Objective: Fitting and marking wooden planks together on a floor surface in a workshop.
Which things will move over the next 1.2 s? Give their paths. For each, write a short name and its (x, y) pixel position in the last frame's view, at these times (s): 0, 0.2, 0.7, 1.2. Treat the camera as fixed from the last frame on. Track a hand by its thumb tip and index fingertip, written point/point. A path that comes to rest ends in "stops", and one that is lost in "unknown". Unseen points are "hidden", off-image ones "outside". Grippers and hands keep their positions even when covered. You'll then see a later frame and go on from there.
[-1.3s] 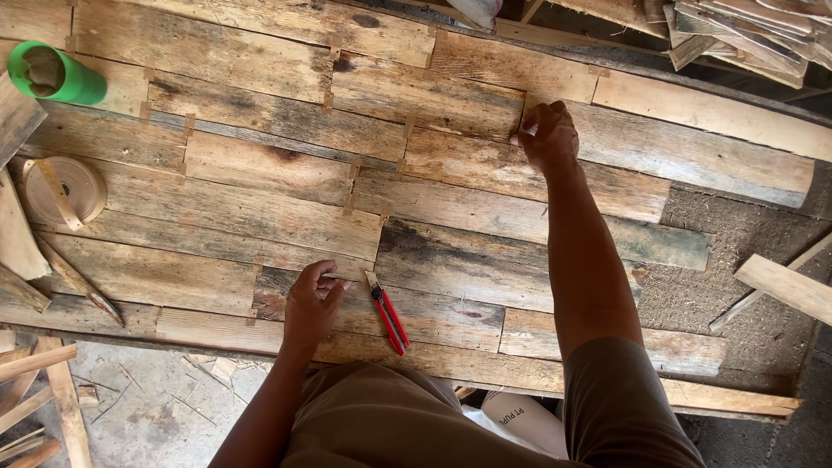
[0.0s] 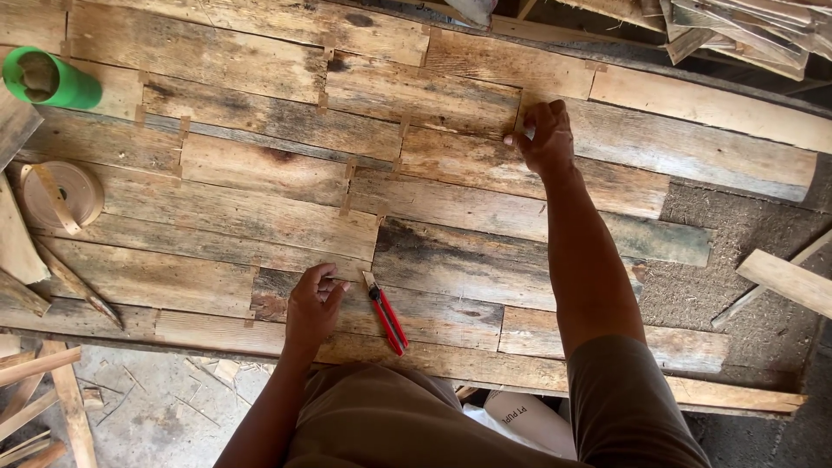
left hand: (346, 285)/(334, 268) (344, 285)/(333, 268) (313, 333)/(304, 320) (262, 452)/(263, 430)
right hand: (502, 143)/(523, 119) (503, 144)/(523, 121) (502, 148)/(525, 120) (515, 151)/(519, 142)

